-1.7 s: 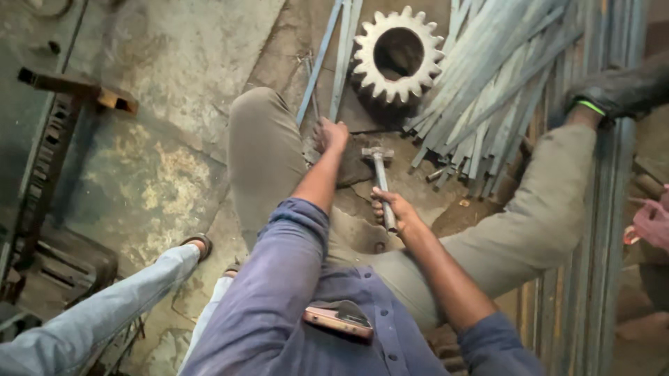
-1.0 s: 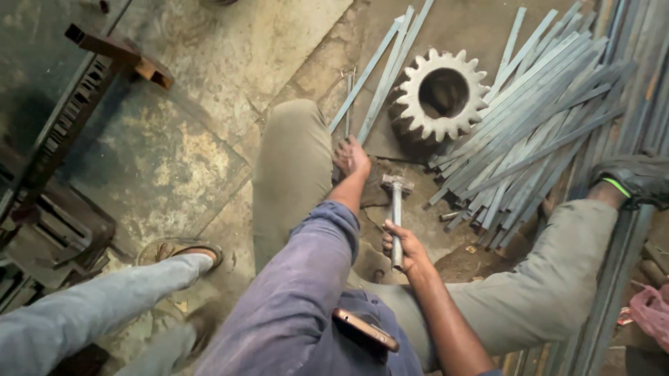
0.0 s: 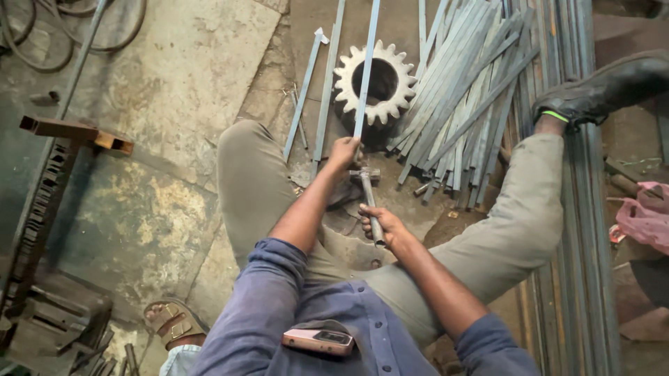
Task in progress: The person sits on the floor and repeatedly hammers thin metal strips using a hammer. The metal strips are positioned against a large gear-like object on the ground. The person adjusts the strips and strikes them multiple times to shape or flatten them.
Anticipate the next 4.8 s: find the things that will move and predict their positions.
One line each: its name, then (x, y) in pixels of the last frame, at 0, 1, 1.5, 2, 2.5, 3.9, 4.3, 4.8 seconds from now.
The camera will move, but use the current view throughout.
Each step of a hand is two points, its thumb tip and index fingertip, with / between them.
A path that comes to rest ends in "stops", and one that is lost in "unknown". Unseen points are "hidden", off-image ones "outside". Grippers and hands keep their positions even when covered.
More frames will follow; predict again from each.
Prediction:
steel hammer with metal handle: (370, 203) (380, 201) (391, 193) (463, 114) (424, 110) (431, 127) (438, 106) (438, 89)
thin flat metal strip: (368, 65) (422, 32) (382, 69) (394, 79) (387, 86) (406, 78) (406, 71) (396, 80)
left hand: (357, 136)/(361, 143) (410, 40)/(424, 45) (375, 116)/(381, 125) (367, 141)/(362, 150) (361, 151)/(358, 156) (393, 111)/(395, 120) (382, 124)/(382, 137) (371, 145)/(370, 157)
right hand: (363, 205)/(363, 213) (370, 207)/(371, 205) (379, 200)/(384, 198) (438, 155)/(454, 130) (419, 136)/(431, 128) (432, 144)/(424, 157) (434, 126)/(428, 131) (435, 107)/(433, 116)

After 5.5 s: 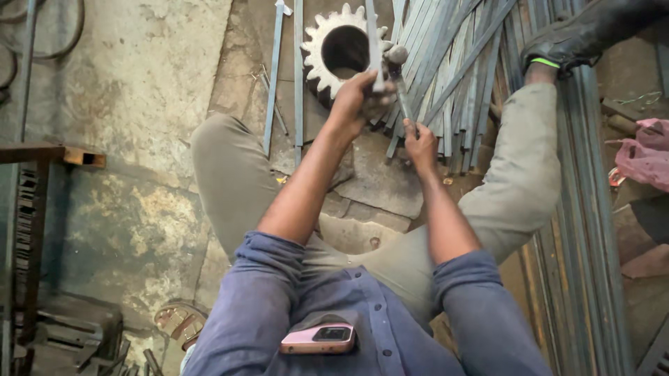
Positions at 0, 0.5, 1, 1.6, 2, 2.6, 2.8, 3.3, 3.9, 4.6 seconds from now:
steel hammer with metal handle: (403, 99) (411, 105) (411, 105) (426, 96) (481, 63) (407, 57) (431, 39) (416, 40) (389, 72) (381, 113)
thin flat metal strip: (372, 31) (397, 15) (386, 36) (360, 51) (355, 44) (365, 80) (357, 89) (356, 107) (352, 112) outside
left hand: (371, 75)/(385, 76) (390, 34)/(406, 36) (376, 45)/(397, 54) (337, 109)/(355, 133) (339, 110)/(353, 121) (344, 139)/(348, 152) (338, 151)/(341, 165) (340, 168)/(336, 179) (341, 171)/(340, 191) (351, 86)/(352, 79)
right hand: (407, 120)/(411, 129) (411, 119)/(419, 129) (412, 124)/(419, 135) (428, 119)/(414, 133) (466, 124)/(438, 110) (410, 88)/(405, 99) (429, 70)/(416, 73) (423, 68)/(411, 80) (388, 92)/(395, 104) (384, 134)/(393, 142)

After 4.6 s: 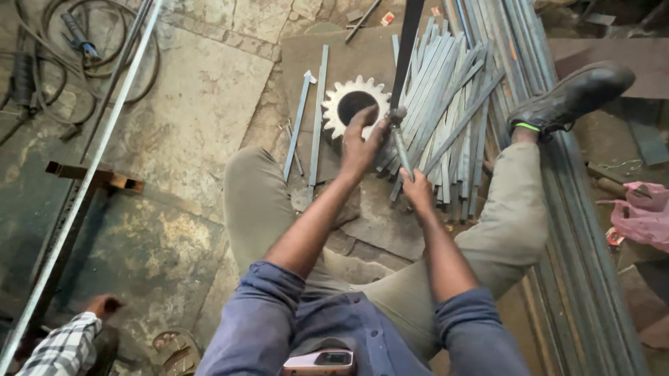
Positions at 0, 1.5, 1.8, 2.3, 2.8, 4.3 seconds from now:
steel hammer with metal handle: (401, 149) (428, 134) (446, 120) (452, 104) (425, 128) (506, 113)
thin flat metal strip: (408, 42) (385, 130) (388, 132) (388, 129) (387, 136) (383, 131)
left hand: (376, 121)/(377, 115) (364, 181)/(362, 193) (363, 184)/(362, 194) (363, 185)/(363, 198) (366, 187)/(369, 203) (356, 192)/(351, 195)
right hand: (402, 169)/(410, 177) (428, 157)/(421, 166) (440, 143)/(434, 140) (448, 124)/(442, 128) (427, 149)/(432, 157) (501, 130)/(479, 123)

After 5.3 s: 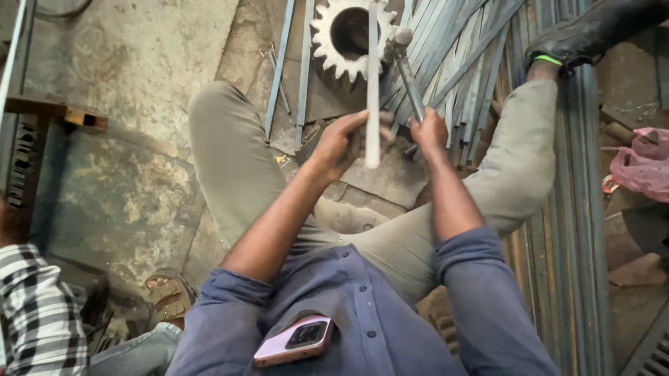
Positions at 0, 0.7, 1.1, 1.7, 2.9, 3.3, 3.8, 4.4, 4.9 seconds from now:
steel hammer with metal handle: (411, 86) (423, 68) (422, 78) (438, 43) (408, 91) (410, 90) (409, 98) (406, 105) (418, 86)
thin flat metal strip: (373, 84) (410, 46) (385, 61) (358, 62) outside outside outside outside (383, 22)
left hand: (361, 113)/(385, 120) (405, 70)/(444, 78) (376, 88)/(399, 102) (340, 121)/(339, 135) outside/(415, 1) outside outside outside/(406, 7) (382, 59)/(391, 69)
right hand: (410, 119)/(422, 115) (429, 101)/(425, 106) (417, 112)/(425, 115) (434, 78)/(418, 73) (408, 119)/(419, 110) (409, 117)/(419, 113) (407, 122)/(418, 117) (406, 131)/(416, 127) (408, 121)/(414, 134)

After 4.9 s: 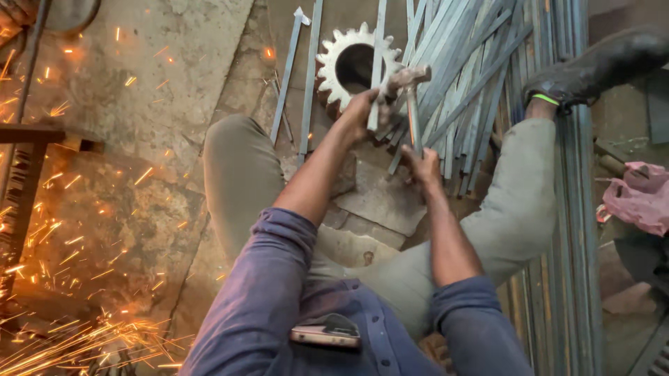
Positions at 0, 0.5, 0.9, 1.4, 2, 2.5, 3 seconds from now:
steel hammer with metal handle: (413, 117) (458, 60) (407, 89) (399, 120) (392, 143) (390, 207) (390, 207)
thin flat metal strip: (378, 54) (368, 63) (368, 68) (387, 40) (397, 38) (359, 96) (349, 98)
left hand: (378, 89)/(387, 99) (349, 129)/(344, 137) (348, 139)/(341, 144) (377, 79)/(389, 84) (399, 69)/(409, 79) (337, 152)/(333, 150) (330, 157)/(325, 154)
right hand: (403, 148)/(410, 160) (437, 101)/(427, 94) (402, 120)/(415, 123) (400, 153)/(413, 154) (385, 172)/(394, 172) (378, 169)/(391, 135) outside

